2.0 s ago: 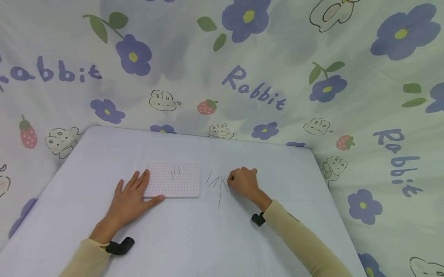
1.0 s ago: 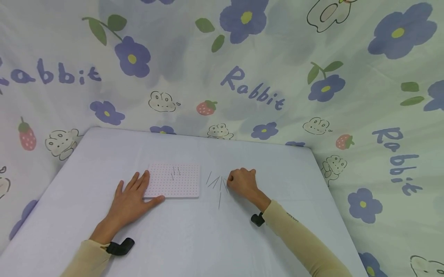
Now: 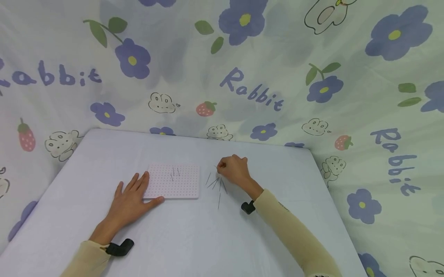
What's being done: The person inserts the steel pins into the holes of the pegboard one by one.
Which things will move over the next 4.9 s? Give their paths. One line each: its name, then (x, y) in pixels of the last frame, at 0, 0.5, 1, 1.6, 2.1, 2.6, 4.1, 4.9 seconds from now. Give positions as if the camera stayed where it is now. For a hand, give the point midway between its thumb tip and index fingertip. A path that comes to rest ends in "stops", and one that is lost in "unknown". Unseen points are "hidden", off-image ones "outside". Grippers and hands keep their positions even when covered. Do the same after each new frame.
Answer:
thin steel pin: (217, 173) (190, 165) (181, 163) (173, 163) (173, 161) (175, 162) (181, 165) (181, 164)
right hand: (210, 170) (183, 165) (173, 164) (165, 163) (165, 162) (167, 162) (174, 165) (210, 171)

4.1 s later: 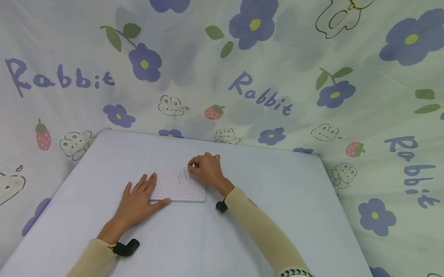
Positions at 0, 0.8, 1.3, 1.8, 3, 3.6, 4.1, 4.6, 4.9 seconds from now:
right hand: (181, 167) (217, 174) (224, 189) (224, 192) (224, 194) stops

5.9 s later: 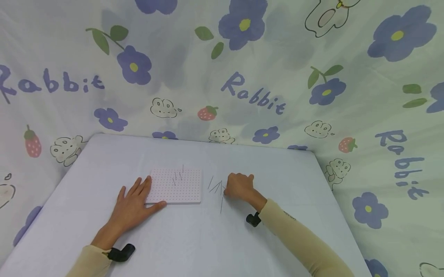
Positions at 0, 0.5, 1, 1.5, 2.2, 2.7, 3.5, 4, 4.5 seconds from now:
thin steel pin: (223, 189) (218, 178) (199, 170) (188, 168) (186, 171) stops
right hand: (221, 193) (213, 181) (192, 174) (181, 171) (178, 172) (177, 172) (181, 175) (195, 175) (212, 190)

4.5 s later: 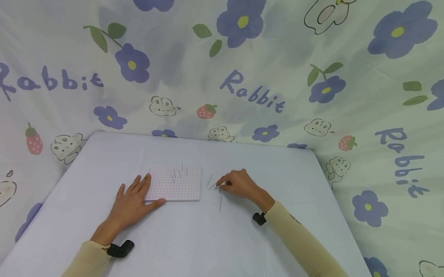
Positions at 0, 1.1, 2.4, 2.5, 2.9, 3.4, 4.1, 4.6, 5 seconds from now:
thin steel pin: (220, 205) (220, 204) (218, 205) (217, 205) (216, 206) (217, 205) (190, 187) (180, 176) (176, 177)
right hand: (211, 188) (212, 205) (215, 207) (214, 206) (214, 204) (213, 204) (183, 191) (172, 177) (168, 178)

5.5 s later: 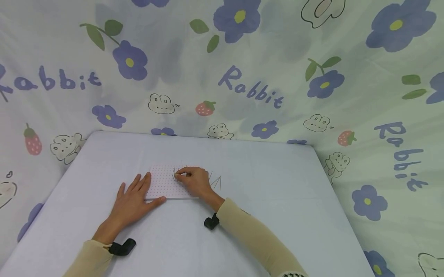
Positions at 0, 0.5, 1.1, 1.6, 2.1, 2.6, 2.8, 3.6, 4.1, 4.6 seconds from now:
right hand: (167, 177) (167, 178) (169, 179) (169, 180) (183, 178) (207, 178) (211, 181) (215, 183) stops

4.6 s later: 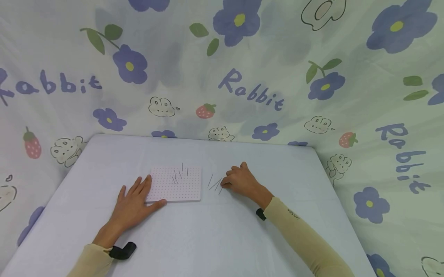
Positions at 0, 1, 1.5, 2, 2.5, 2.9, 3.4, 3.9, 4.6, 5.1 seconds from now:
thin steel pin: (221, 189) (220, 188) (219, 189) (218, 188) (218, 187) (214, 181) (196, 166) (189, 165) stops
right hand: (215, 186) (216, 187) (216, 186) (215, 185) (216, 185) (211, 180) (190, 170) (183, 168) stops

